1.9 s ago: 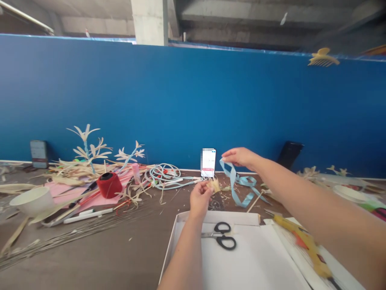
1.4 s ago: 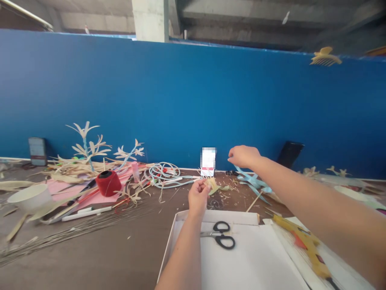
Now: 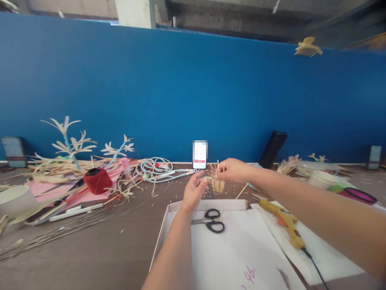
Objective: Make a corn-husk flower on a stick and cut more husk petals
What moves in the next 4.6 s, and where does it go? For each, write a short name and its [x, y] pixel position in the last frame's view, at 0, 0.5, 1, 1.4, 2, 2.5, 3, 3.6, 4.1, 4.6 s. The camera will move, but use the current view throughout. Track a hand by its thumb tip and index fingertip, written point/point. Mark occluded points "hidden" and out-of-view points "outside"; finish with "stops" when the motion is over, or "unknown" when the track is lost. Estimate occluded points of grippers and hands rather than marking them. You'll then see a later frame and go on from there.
small fringed corn-husk scrap: [218, 184] [251, 204] hidden hidden hidden hidden hidden hidden hidden hidden
small narrow corn-husk piece: hidden hidden hidden [254, 187] [224, 176] [208, 184] hidden hidden hidden hidden
bunch of shredded corn husks: hidden hidden hidden hidden [274, 186] [274, 186] [274, 186] [274, 186] [267, 166] [280, 153]
left hand: [207, 178]/[204, 172] [205, 178]/[204, 176] [206, 184]/[207, 180] [206, 185]/[208, 182] [210, 181]/[208, 179] [205, 178]/[206, 183] [204, 177]/[206, 181] [202, 177]/[203, 180] [204, 180]/[207, 185] [206, 182]/[208, 187]
right hand: [216, 178]/[220, 179] [252, 205]/[258, 210] [268, 197]/[265, 197] [264, 192]/[262, 193] [228, 181]/[228, 181] [209, 187]/[209, 187] outside [279, 181]/[277, 181] [271, 171]/[272, 169] [284, 143]/[279, 138]

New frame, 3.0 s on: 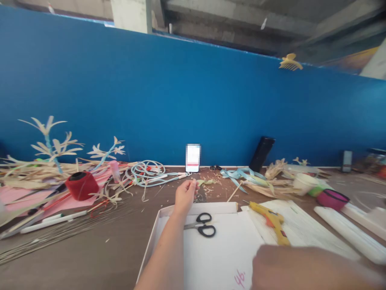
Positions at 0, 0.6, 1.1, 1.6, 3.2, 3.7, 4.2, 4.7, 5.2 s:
bunch of shredded corn husks: [263, 189] [263, 189] [256, 170] [267, 157] [236, 168] stops
broad dried corn husk: hidden hidden hidden hidden hidden [272, 166] [275, 167] [236, 148] [209, 174]
left hand: [196, 180]/[199, 184] [194, 180]/[196, 184] [197, 184]/[199, 189] [199, 186]/[201, 191] [200, 188]/[201, 194] [201, 188]/[202, 194] [201, 188]/[202, 195] [194, 182]/[197, 184] [179, 175]/[189, 176]
right hand: outside [267, 184]/[266, 184] [261, 174]/[262, 172] [271, 148]/[267, 143] [251, 164]/[247, 162] unknown

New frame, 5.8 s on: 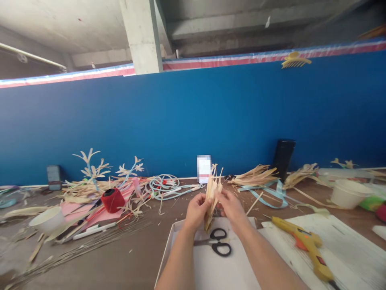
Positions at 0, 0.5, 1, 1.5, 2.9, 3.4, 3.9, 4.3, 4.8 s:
black-handled scissors: [214, 242] [214, 242] [214, 242] [214, 242] [217, 246] [228, 211] [231, 211] stops
broad dried corn husk: [212, 196] [216, 197] [212, 199] [218, 197] [191, 187] [191, 184] [200, 194] [206, 202] [205, 200]
left hand: [212, 199]/[212, 200] [209, 200]/[211, 196] [206, 197]/[206, 194] [206, 198]/[208, 204] [186, 192]/[188, 196] [197, 191]/[194, 190] [202, 198]/[201, 204] [205, 206]/[200, 212] [204, 203]/[203, 210]
right hand: [215, 190]/[215, 192] [215, 199]/[215, 205] [217, 198]/[217, 197] [215, 198]/[219, 206] [229, 252]/[213, 236] [224, 212]/[222, 202] [224, 212]/[223, 204] [228, 216]/[224, 208] [226, 215]/[224, 208]

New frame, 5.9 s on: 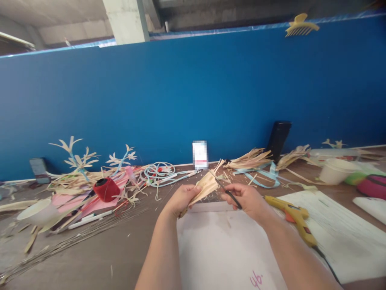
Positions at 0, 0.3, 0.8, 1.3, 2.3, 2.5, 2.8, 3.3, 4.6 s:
black-handled scissors: [230, 194] [232, 189] [232, 185] [227, 184] [215, 196] [215, 196] [217, 196] [233, 184] [229, 188]
broad dried corn husk: [206, 187] [206, 188] [215, 184] [212, 196] [190, 180] [191, 181] [191, 181] [195, 180] [217, 187]
left hand: [201, 186]/[200, 198] [202, 187]/[197, 198] [213, 185]/[208, 188] [217, 194]/[213, 197] [199, 176]/[197, 177] [200, 177]/[198, 178] [200, 177]/[197, 178] [207, 182]/[204, 182] [202, 178]/[197, 173]
right hand: [221, 195]/[221, 191] [225, 187]/[226, 187] [222, 187]/[223, 180] [218, 189]/[221, 181] [208, 195]/[205, 191] [208, 195]/[205, 193] [209, 197]/[207, 197] [223, 185]/[224, 178] [223, 190]/[223, 181]

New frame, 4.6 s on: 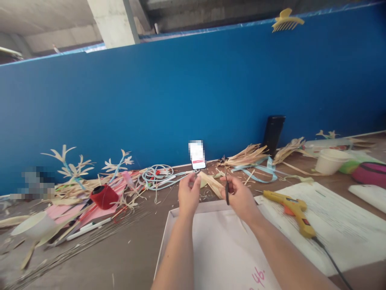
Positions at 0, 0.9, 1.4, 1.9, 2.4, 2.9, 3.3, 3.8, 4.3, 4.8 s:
black-handled scissors: [227, 186] [234, 182] [225, 186] [226, 187] [222, 190] [222, 190] [224, 188] [220, 190] [224, 188] [224, 188]
left hand: [200, 178]/[195, 174] [218, 192]/[215, 184] [220, 193]/[216, 194] [214, 193]/[215, 191] [216, 189]/[214, 186] [214, 193]/[213, 190] [213, 194]/[214, 189] [210, 195]/[213, 190] [209, 185]/[208, 187] [204, 181]/[204, 185]

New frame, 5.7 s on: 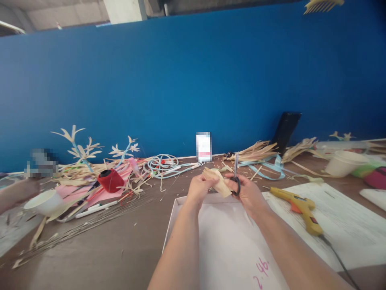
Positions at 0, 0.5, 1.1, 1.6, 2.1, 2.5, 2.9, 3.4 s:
black-handled scissors: [236, 178] [238, 176] [220, 188] [221, 190] [223, 188] [223, 189] [237, 177] [235, 178]
broad dried corn husk: [218, 182] [217, 179] [200, 170] [202, 169] [203, 170] [204, 170] [210, 173] [217, 180]
left hand: [219, 178]/[217, 178] [213, 172]/[211, 175] [194, 166]/[194, 169] [197, 165]/[197, 170] [198, 166]/[198, 170] [198, 166]/[198, 171] [204, 168]/[203, 169] [213, 171]/[212, 176]
right hand: [226, 180]/[226, 175] [229, 176]/[228, 175] [213, 188]/[211, 186] [213, 188]/[211, 186] [214, 187]/[212, 184] [214, 187]/[213, 186] [226, 178]/[226, 172] [225, 180]/[226, 174]

